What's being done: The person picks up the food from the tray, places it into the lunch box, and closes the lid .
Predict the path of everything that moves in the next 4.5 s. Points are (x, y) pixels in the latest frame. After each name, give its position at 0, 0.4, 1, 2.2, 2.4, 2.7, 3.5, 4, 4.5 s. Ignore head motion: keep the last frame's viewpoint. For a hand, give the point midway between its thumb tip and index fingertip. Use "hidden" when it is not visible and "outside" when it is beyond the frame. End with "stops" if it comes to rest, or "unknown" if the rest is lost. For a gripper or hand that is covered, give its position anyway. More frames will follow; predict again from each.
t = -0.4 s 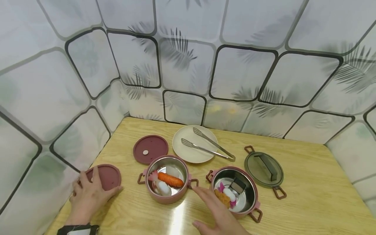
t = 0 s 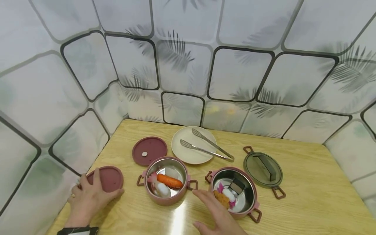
maroon round lid with white valve: (104, 182) (121, 169) (165, 174) (168, 175) (167, 176) (165, 177) (164, 179) stops
left hand: (110, 178) (127, 166) (169, 175) (171, 177) (169, 175) (170, 176) (163, 161) (162, 161) (170, 159)
right hand: (193, 205) (193, 204) (193, 204) (179, 183) (173, 169) (167, 163) (165, 161) (164, 166) (164, 165)

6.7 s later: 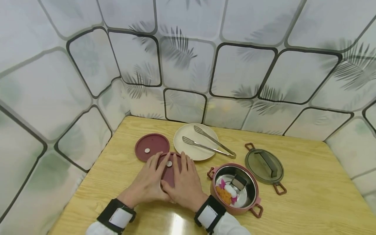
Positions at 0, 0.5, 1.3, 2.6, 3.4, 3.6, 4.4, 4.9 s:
maroon round lid with white valve: (152, 147) (152, 147) (152, 147) (155, 147) (146, 150) (145, 150) (162, 139) (192, 151)
left hand: (172, 175) (171, 174) (156, 154) (151, 150) (144, 150) (144, 150) (159, 142) (187, 153)
right hand: (168, 166) (170, 167) (170, 167) (170, 168) (170, 168) (171, 168) (174, 165) (202, 151)

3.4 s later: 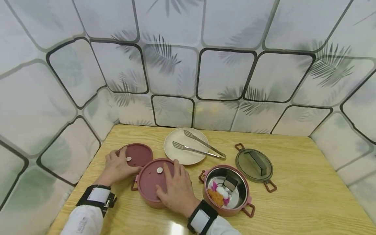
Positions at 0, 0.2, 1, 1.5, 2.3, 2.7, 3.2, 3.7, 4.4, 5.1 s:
maroon round lid with white valve: (136, 157) (135, 157) (151, 145) (181, 154) (215, 176) (225, 184) (228, 186) stops
left hand: (134, 157) (133, 158) (148, 148) (176, 157) (210, 176) (220, 184) (223, 188) (222, 188) (223, 188) (236, 190)
right hand: (161, 173) (161, 173) (164, 170) (190, 154) (221, 179) (231, 185) (233, 189) (233, 177) (227, 171) (234, 166)

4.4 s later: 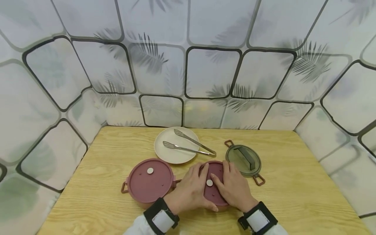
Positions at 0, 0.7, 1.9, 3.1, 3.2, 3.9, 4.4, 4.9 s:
left hand: (214, 184) (226, 186) (224, 187) (222, 185) (221, 184) (216, 184) stops
right hand: (217, 168) (223, 162) (217, 168) (220, 168) (219, 168) (228, 183) (225, 186) (225, 186)

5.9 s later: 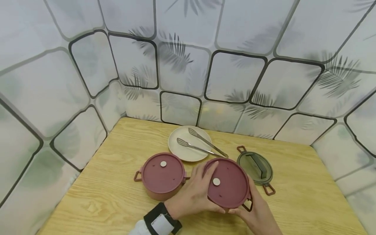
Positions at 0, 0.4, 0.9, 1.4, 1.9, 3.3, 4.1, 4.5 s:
maroon round lid with white valve: (226, 183) (217, 175) (193, 169) (176, 167) (168, 165) (162, 164) stops
pink steel-lined lunch box bowl: (227, 198) (218, 192) (195, 186) (178, 183) (169, 182) (163, 185) stops
left hand: (221, 185) (212, 178) (189, 173) (173, 171) (164, 168) (154, 172) (160, 174) (154, 177)
right hand: (235, 187) (226, 180) (203, 172) (186, 170) (177, 167) (178, 173) (186, 170) (185, 169)

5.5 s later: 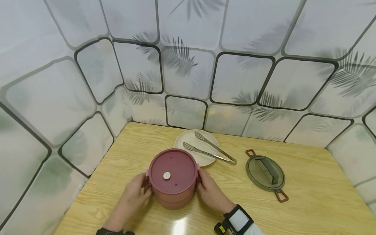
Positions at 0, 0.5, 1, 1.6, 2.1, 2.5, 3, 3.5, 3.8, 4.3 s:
left hand: (152, 180) (146, 166) (155, 166) (150, 165) (153, 166) (155, 166) (154, 165) (156, 164) (158, 166) (156, 170)
right hand: (194, 172) (199, 162) (189, 163) (190, 163) (191, 163) (190, 164) stops

